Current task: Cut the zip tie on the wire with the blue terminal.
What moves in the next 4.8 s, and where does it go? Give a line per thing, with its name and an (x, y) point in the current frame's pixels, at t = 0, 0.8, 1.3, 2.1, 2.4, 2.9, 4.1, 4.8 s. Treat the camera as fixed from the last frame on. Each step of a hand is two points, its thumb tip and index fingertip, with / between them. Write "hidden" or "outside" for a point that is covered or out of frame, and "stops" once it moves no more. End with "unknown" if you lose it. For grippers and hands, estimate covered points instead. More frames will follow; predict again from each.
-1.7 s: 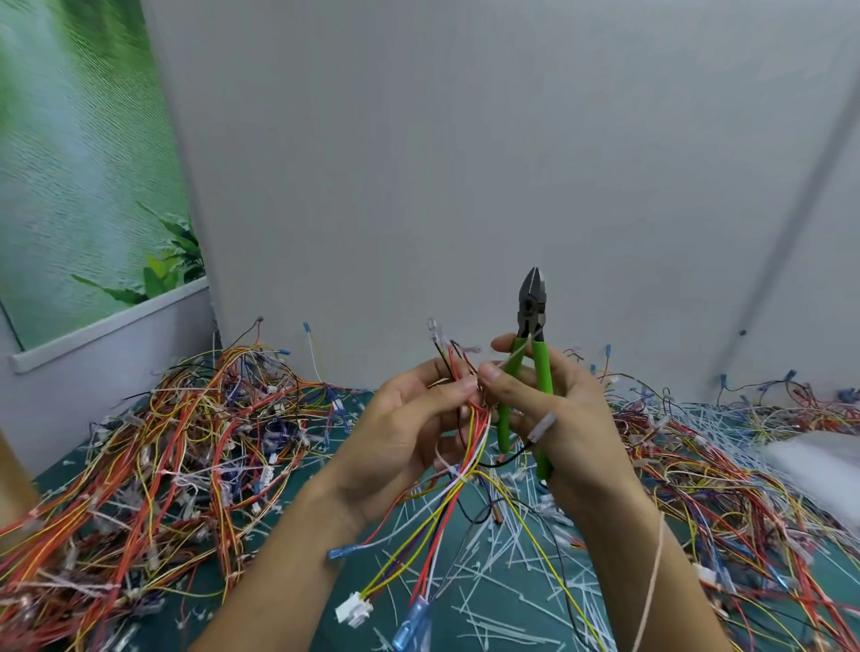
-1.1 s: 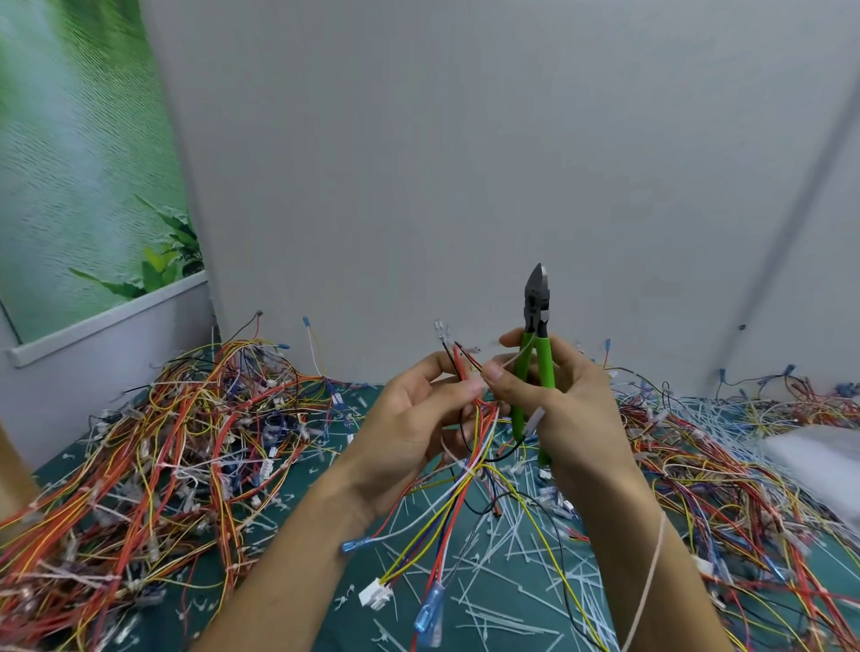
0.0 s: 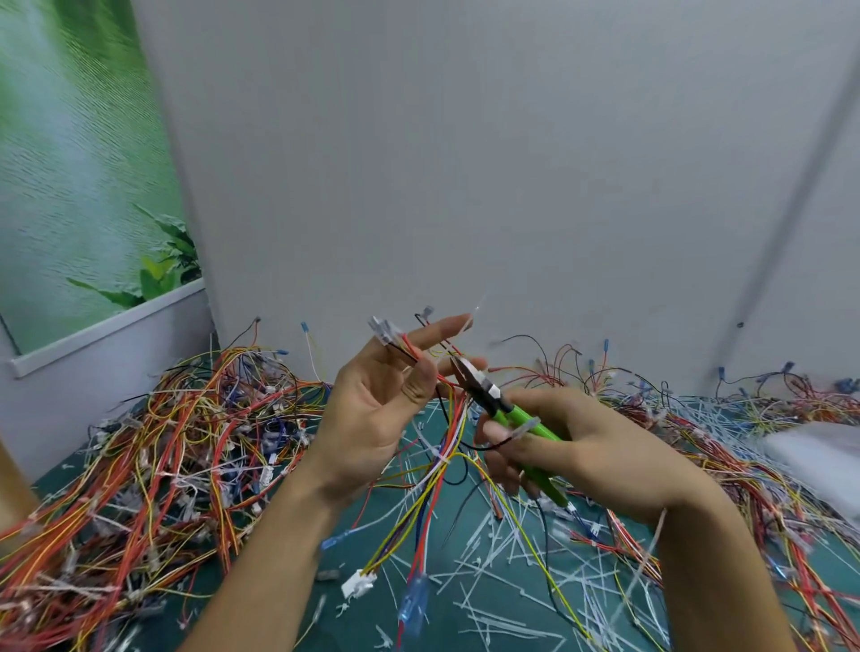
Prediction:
green-handled wire cutters: (508, 414) (499, 420) (496, 421) (490, 406) (485, 406) (479, 406) (466, 397) (469, 410)
multicolored wire harness with blue terminals: (451, 433) (446, 445) (444, 448) (448, 434) (447, 432) (443, 433) (431, 428) (434, 432)
left hand: (436, 351)/(456, 325) (441, 354)/(451, 328) (440, 363)/(462, 370) (446, 352)/(450, 368) (447, 355)/(451, 370) (443, 357)/(444, 374) (423, 345)/(427, 374) (433, 359)/(439, 383)
right hand: (483, 434)/(491, 451) (475, 440)/(488, 456) (472, 447)/(486, 461) (461, 425)/(476, 438) (460, 419)/(468, 439) (454, 419)/(469, 437) (440, 408)/(447, 431) (441, 419)/(459, 443)

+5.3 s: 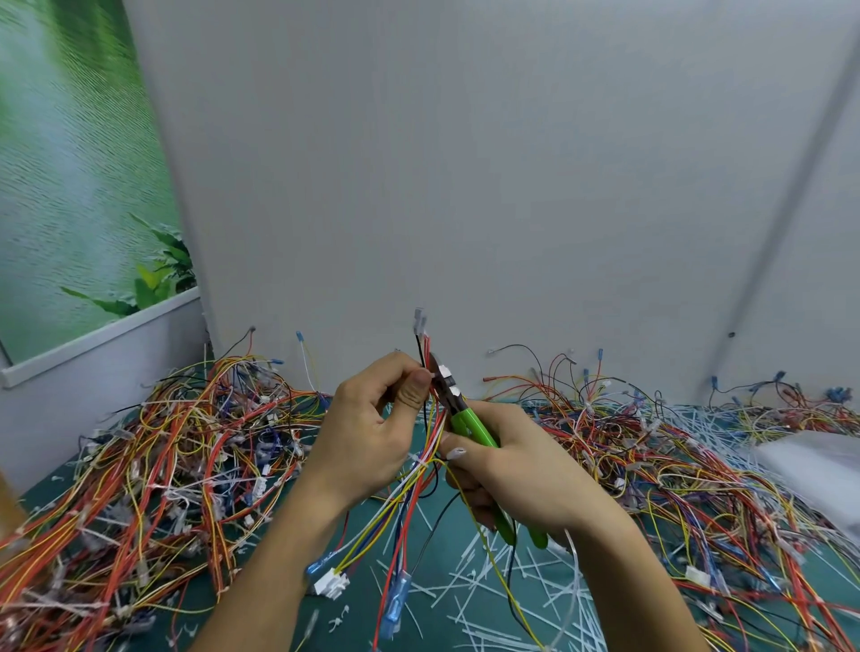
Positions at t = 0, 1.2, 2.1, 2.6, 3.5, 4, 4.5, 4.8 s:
green-handled wire cutters: (465, 422) (481, 401) (469, 407) (494, 390) (478, 395) (484, 395) stops
multicolored wire harness with blue terminals: (430, 444) (416, 426) (432, 439) (451, 425) (443, 442) (459, 448) (459, 448) (449, 430)
left hand: (429, 369)/(433, 398) (403, 346)/(407, 373) (419, 354)/(434, 380) (388, 365)/(392, 399) (443, 401)/(440, 426) (455, 415)/(445, 438) (453, 425)/(443, 447) (431, 405)/(420, 430)
right hand: (438, 441)/(459, 457) (435, 438)/(444, 421) (432, 419)/(434, 426) (459, 406)/(456, 406) (440, 431)/(440, 421) (448, 438)/(447, 430) (455, 443)/(452, 428) (459, 422)/(451, 417)

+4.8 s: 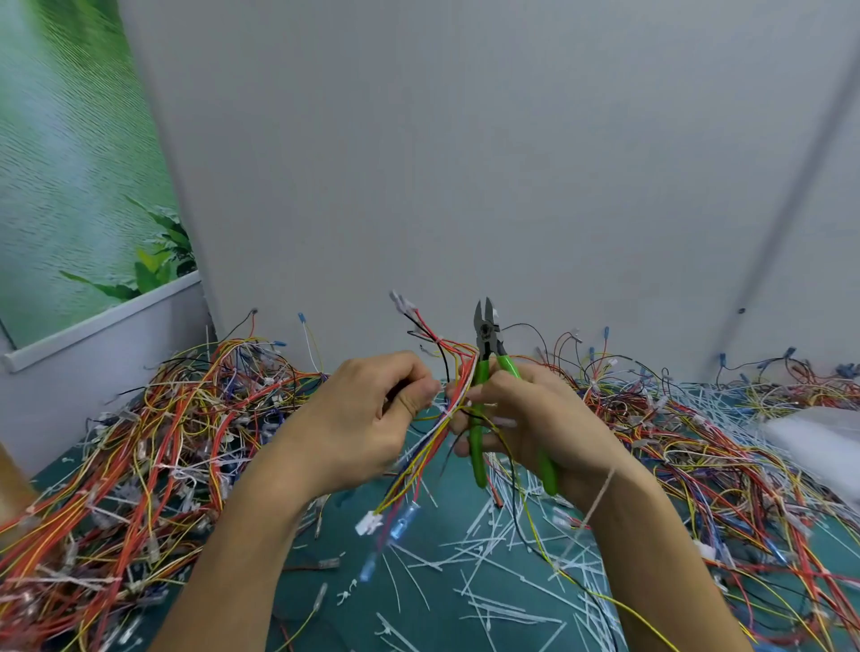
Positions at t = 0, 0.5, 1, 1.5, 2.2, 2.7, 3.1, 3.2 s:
green-handled wire cutters: (494, 368) (501, 371) (516, 368) (546, 355) (488, 391) (479, 390) stops
multicolored wire harness with blue terminals: (453, 407) (456, 415) (476, 414) (476, 404) (453, 407) (444, 409) stops
left hand: (434, 383)/(423, 407) (442, 398)/(432, 421) (481, 406)/(437, 429) (464, 384)/(444, 419) (454, 379)/(443, 404) (468, 366)/(441, 405) (459, 369)/(446, 396) (453, 368)/(444, 402)
right hand: (463, 399)/(455, 393) (449, 393)/(461, 394) (466, 392)/(482, 392) (486, 370)/(517, 370) (459, 407)/(456, 376) (461, 403)/(449, 377) (457, 401)/(444, 387) (457, 400)/(446, 387)

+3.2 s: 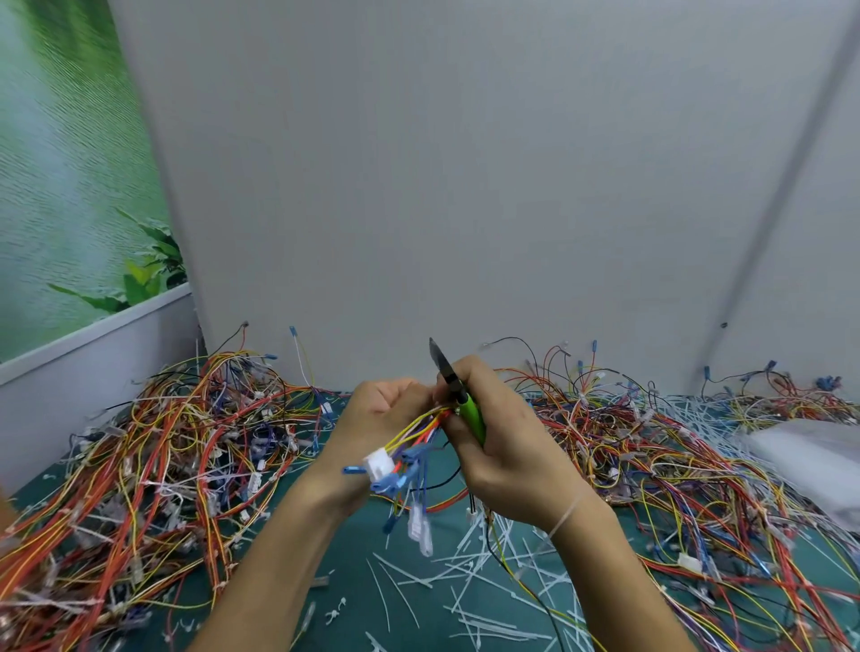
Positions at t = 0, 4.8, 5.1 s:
green-handled wire cutters: (466, 405) (513, 370) (518, 369)
multicolored wire harness with blue terminals: (433, 419) (456, 389) (464, 388)
left hand: (443, 384)/(434, 417) (390, 372)/(406, 372) (447, 393)/(455, 407)
right hand: (447, 415)/(437, 403) (453, 392)/(462, 370) (458, 381)/(474, 365)

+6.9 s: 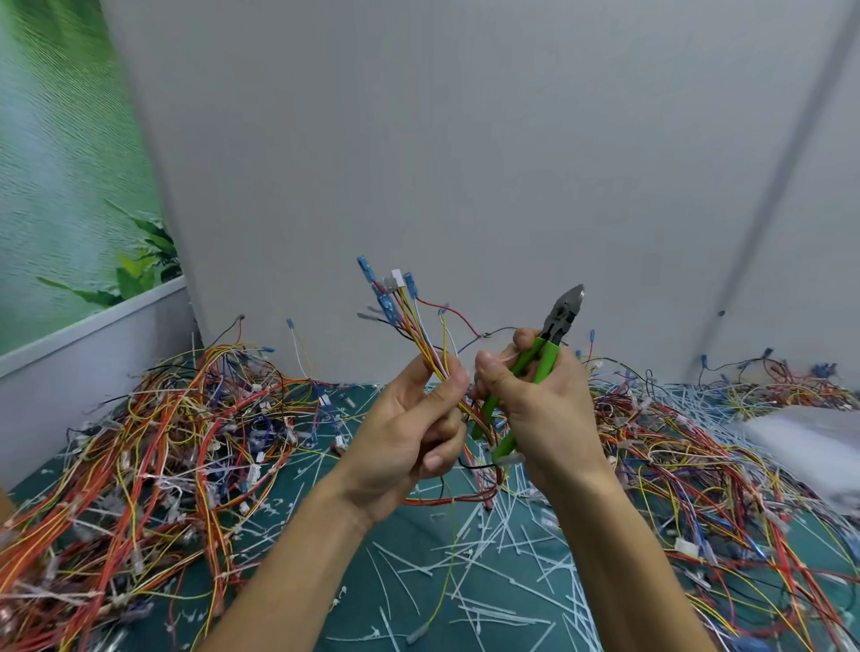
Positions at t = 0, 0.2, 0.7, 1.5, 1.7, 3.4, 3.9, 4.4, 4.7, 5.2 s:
green-handled wire cutters: (543, 350) (545, 350) (576, 342) (479, 395) (474, 397) hidden (444, 397) stops
multicolored wire harness with blue terminals: (460, 398) (459, 396) (435, 370) (411, 374) (409, 371) (395, 362) (397, 362) (400, 370) stops
left hand: (472, 376)/(467, 378) (467, 376)/(459, 384) (417, 334)/(419, 358) (396, 330)/(415, 297) (393, 329)/(415, 297) (390, 326)/(401, 346) (398, 333)/(403, 348) (402, 342)/(405, 361) stops
right hand: (479, 354)/(506, 347) (483, 357)/(510, 348) (582, 313)/(563, 322) (495, 421)/(426, 416) (481, 432)/(446, 439) unknown

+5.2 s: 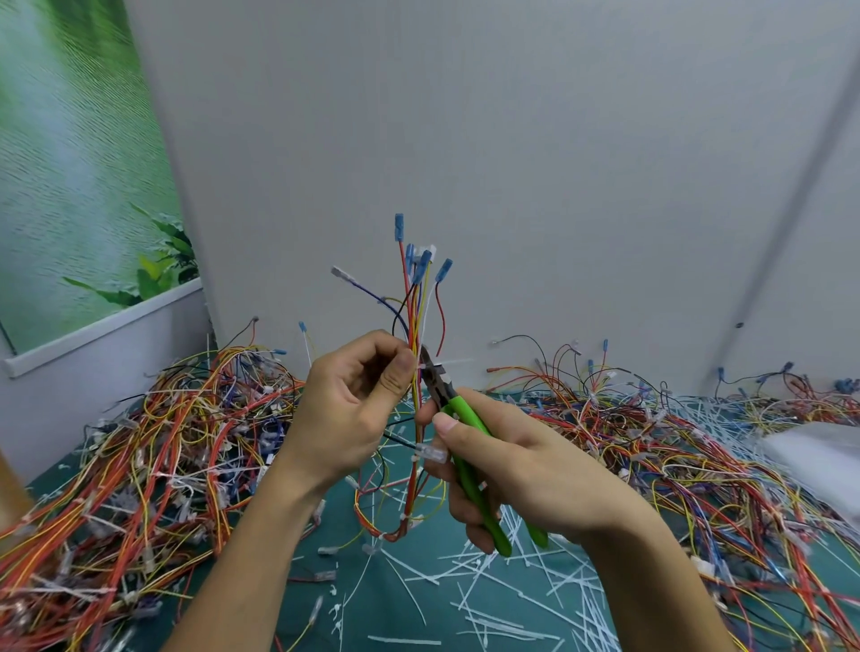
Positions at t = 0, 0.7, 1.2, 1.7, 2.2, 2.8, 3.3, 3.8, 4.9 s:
left hand: (415, 354)/(420, 372) (419, 358)/(426, 366) (410, 357)/(428, 344) (410, 351)/(426, 335) (424, 355)/(426, 350) (424, 367)/(422, 364) (417, 369)/(416, 364) (419, 364)/(420, 359) (421, 368)/(424, 367)
right hand: (434, 421)/(420, 431) (417, 421)/(430, 431) (424, 418)/(434, 434) (423, 414)/(430, 425) (432, 419)/(437, 423) (430, 436)/(439, 441) (425, 436)/(432, 444) (429, 425)/(441, 442) (440, 433)/(437, 440)

